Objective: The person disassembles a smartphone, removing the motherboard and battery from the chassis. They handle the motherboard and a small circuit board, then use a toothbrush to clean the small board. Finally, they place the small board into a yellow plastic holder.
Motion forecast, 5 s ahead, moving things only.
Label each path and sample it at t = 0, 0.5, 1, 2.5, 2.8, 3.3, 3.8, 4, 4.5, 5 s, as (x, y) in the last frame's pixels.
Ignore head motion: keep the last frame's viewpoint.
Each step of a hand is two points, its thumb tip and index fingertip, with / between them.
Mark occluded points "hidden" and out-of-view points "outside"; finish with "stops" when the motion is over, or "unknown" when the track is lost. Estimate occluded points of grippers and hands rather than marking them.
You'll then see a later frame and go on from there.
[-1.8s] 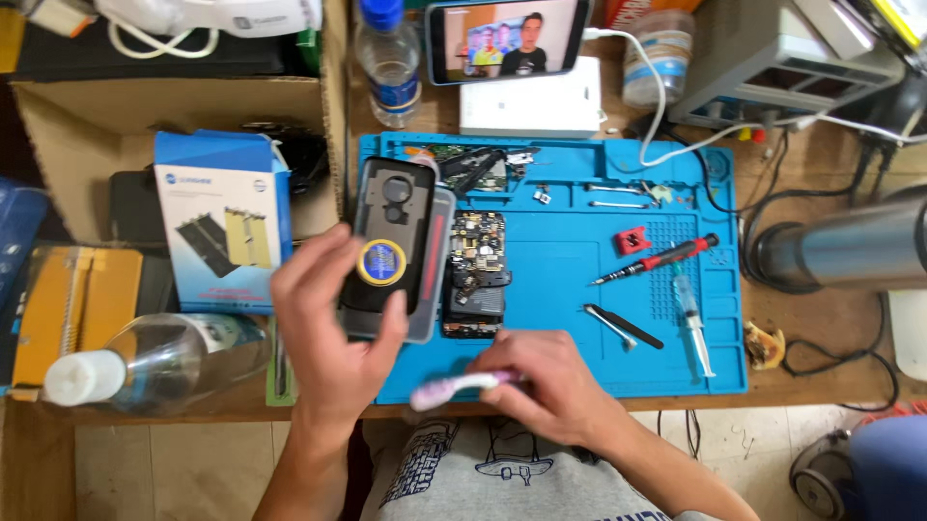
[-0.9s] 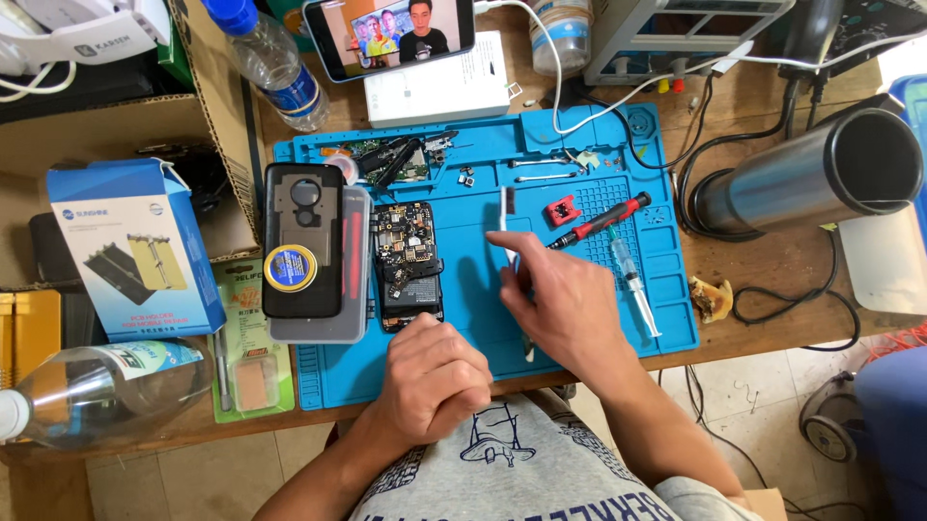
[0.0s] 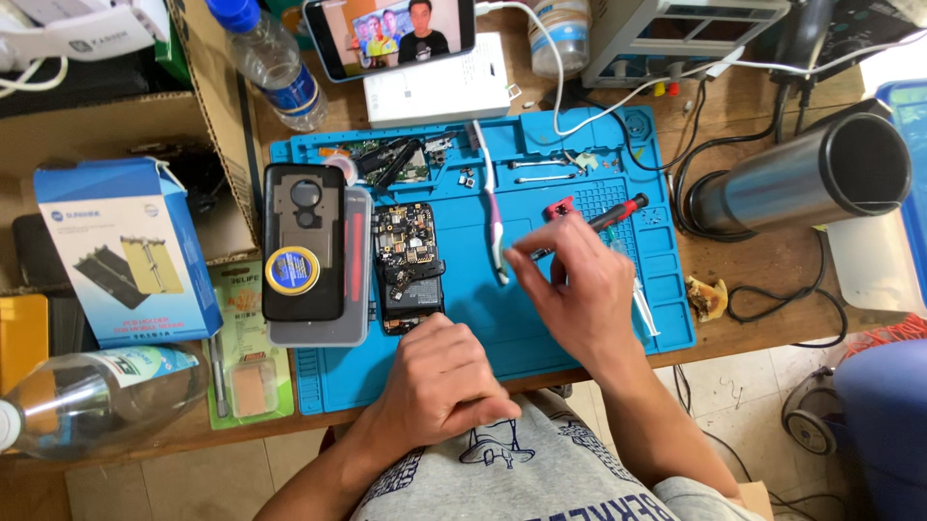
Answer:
half-eaten pastry: (705, 298) (705, 298) (705, 298) (712, 301) (713, 301) (601, 423) (546, 440) (546, 448) hidden hidden
left hand: (523, 417)/(493, 407) (450, 502)/(420, 435) (478, 431)/(431, 422) (597, 427)/(544, 412) (600, 426)/(549, 418) (557, 424)/(559, 360) (519, 460)/(530, 421) (524, 466)/(530, 430) (446, 449)/(428, 463) (504, 418)/(495, 392)
right hand: (509, 254)/(524, 261) (449, 321)/(465, 317) (443, 287)/(455, 272) (710, 332)/(716, 292) (702, 332)/(722, 304) (627, 469)/(580, 412) (595, 501)/(531, 429) (608, 512)/(521, 418) outside outside/(714, 509)

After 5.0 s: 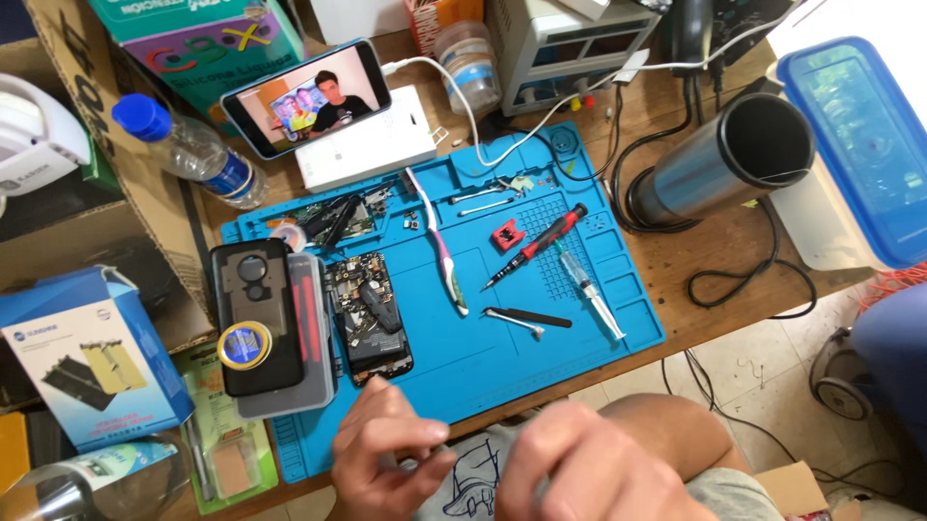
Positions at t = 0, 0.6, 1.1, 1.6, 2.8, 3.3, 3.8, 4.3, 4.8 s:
open smartphone chassis: (368, 321) (368, 321) (368, 321) (368, 321) (368, 321) (368, 317) (367, 318) (370, 320) (395, 334)
phone motherboard: (358, 282) (358, 282) (358, 282) (358, 282) (358, 282) (358, 282) (358, 282) (358, 282) (382, 293)
small black plastic cover strip: (380, 307) (380, 307) (380, 307) (380, 307) (380, 307) (380, 307) (380, 307) (380, 307) (408, 310)
black Motorola battery: (374, 340) (374, 340) (374, 340) (374, 340) (374, 340) (374, 340) (374, 340) (374, 340) (405, 347)
left hand: (454, 460)/(444, 434) (476, 451)/(441, 466) (404, 465)/(377, 488) (387, 462)/(362, 484) (378, 464)/(366, 479) (379, 464)/(366, 477) (390, 461)/(374, 476) stops
right hand: outside outside outside (400, 357)/(399, 281) (406, 388)/(411, 366) (394, 381)/(401, 363) (392, 376)/(404, 361) (401, 375)/(413, 363) (434, 392)/(445, 374)

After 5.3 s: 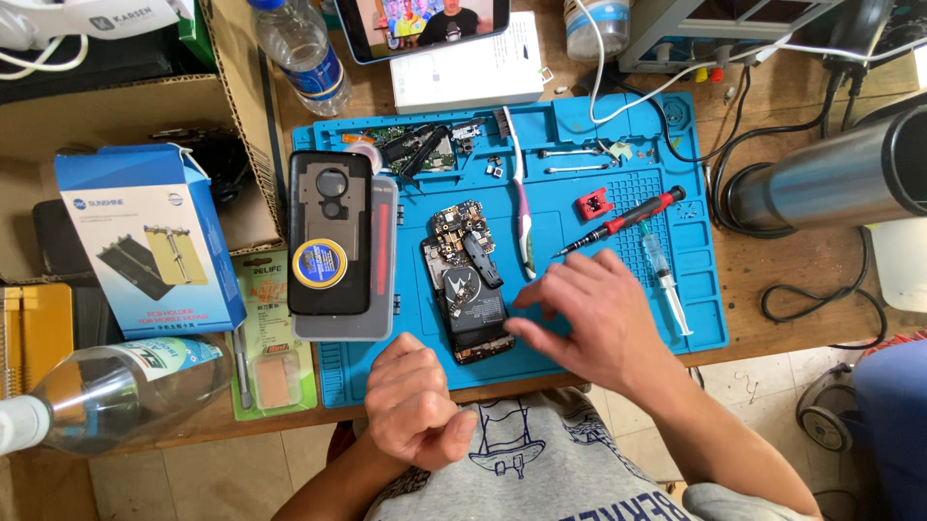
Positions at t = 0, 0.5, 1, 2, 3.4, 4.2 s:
phone motherboard: (462, 234) (462, 234) (464, 234) (455, 240) (459, 232) (539, 324)
left hand: (473, 412)/(444, 427) (475, 412)/(446, 427) (484, 410)/(452, 426) (490, 400)/(454, 424) (491, 410)/(459, 424) (537, 381)/(522, 274)
right hand: (504, 334)/(528, 318) (506, 260)/(505, 224) (502, 265)/(475, 204) (500, 264)/(473, 221) (488, 276)/(487, 212) (572, 365)/(554, 283)

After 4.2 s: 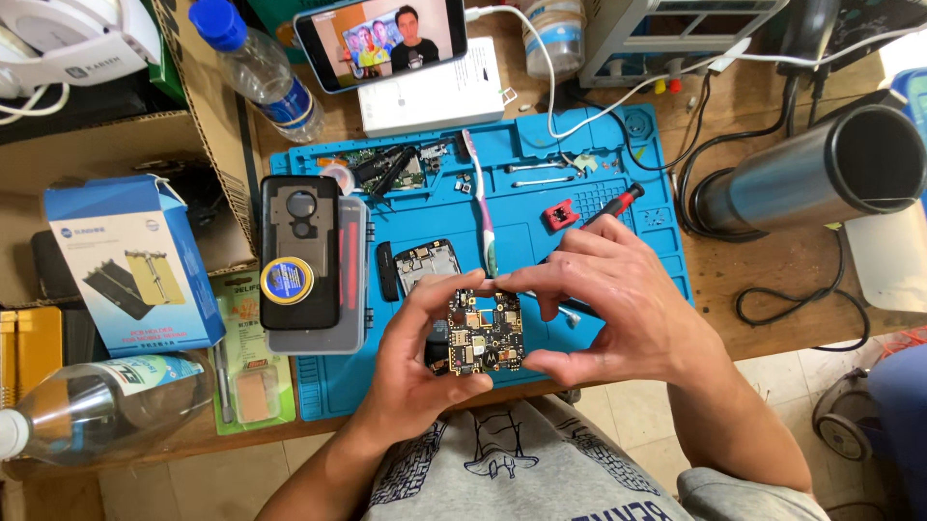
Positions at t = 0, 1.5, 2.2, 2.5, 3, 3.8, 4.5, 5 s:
phone motherboard: (485, 330) (465, 317) (457, 331) (461, 318) (452, 312) (448, 327) (462, 333) (420, 313)
left hand: (485, 385)/(477, 283) (485, 350)/(440, 300) (472, 377)/(380, 308) (479, 349)/(419, 296) (476, 354)/(394, 283) (479, 364)/(435, 303) (490, 357)/(448, 314) (444, 363)/(400, 284)
right hand: (523, 370)/(506, 291) (508, 331)/(511, 341) (484, 340)/(483, 353) (496, 339)/(487, 339) (498, 317)/(497, 332) (472, 341)/(459, 337) (475, 346)/(455, 337) (530, 314)/(524, 312)

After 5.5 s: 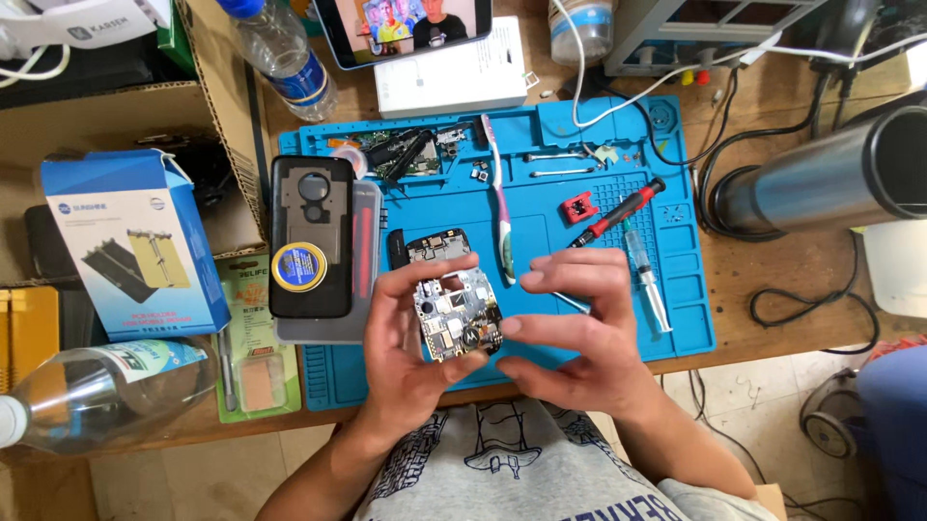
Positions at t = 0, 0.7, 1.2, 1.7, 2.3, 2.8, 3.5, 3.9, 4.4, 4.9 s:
phone motherboard: (458, 314) (477, 326) (479, 328) (475, 327) (434, 301) (446, 300) (456, 318) (461, 318) (473, 323) (475, 334)
left hand: (476, 369)/(442, 277) (490, 380)/(466, 283) (491, 380)/(468, 283) (489, 380)/(464, 285) (460, 350)/(413, 268) (477, 342)/(425, 277) (491, 354)/(446, 298) (494, 353)/(454, 303) (505, 362)/(461, 299) (508, 374)/(459, 303)
right hand: (503, 369)/(513, 333) (491, 373)/(492, 334) (492, 373)/(501, 324) (486, 374)/(489, 340) (662, 450)/(666, 414) (577, 337)/(566, 328) (487, 329)/(487, 319) (485, 328)/(491, 318) (493, 331)/(510, 300) (495, 339)/(502, 298)

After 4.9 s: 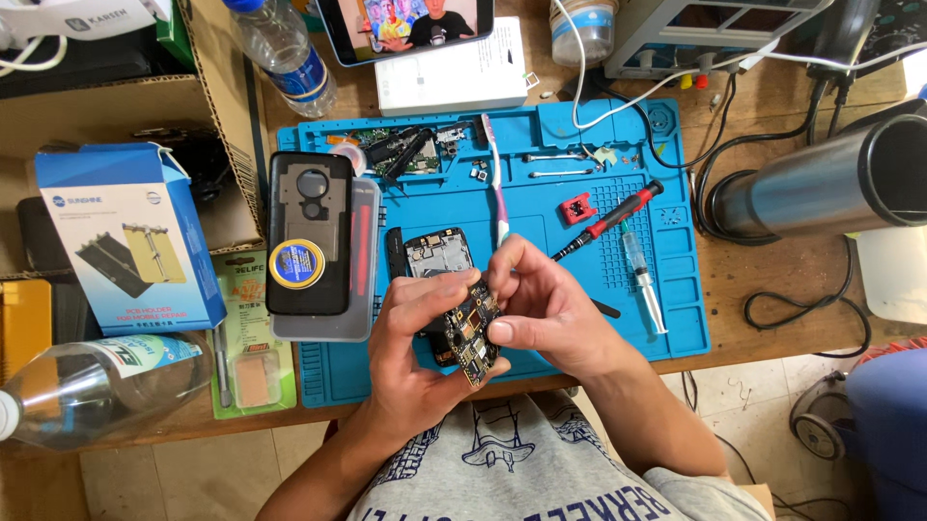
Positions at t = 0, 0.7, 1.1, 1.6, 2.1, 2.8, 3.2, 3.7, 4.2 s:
left hand: (505, 372)/(458, 301) (510, 376)/(472, 302) (513, 371)/(478, 302) (500, 371)/(467, 286) (492, 377)/(460, 299) (498, 376)/(468, 299) (474, 385)/(444, 293) (468, 385)/(443, 288) (480, 378)/(445, 291)
right hand: (493, 337)/(500, 295) (498, 346)/(464, 268) (500, 345)/(468, 266) (505, 324)/(475, 256) (497, 345)/(486, 270) (502, 345)/(479, 268) (521, 370)/(527, 299) (483, 370)/(477, 336) (484, 360)/(474, 335)

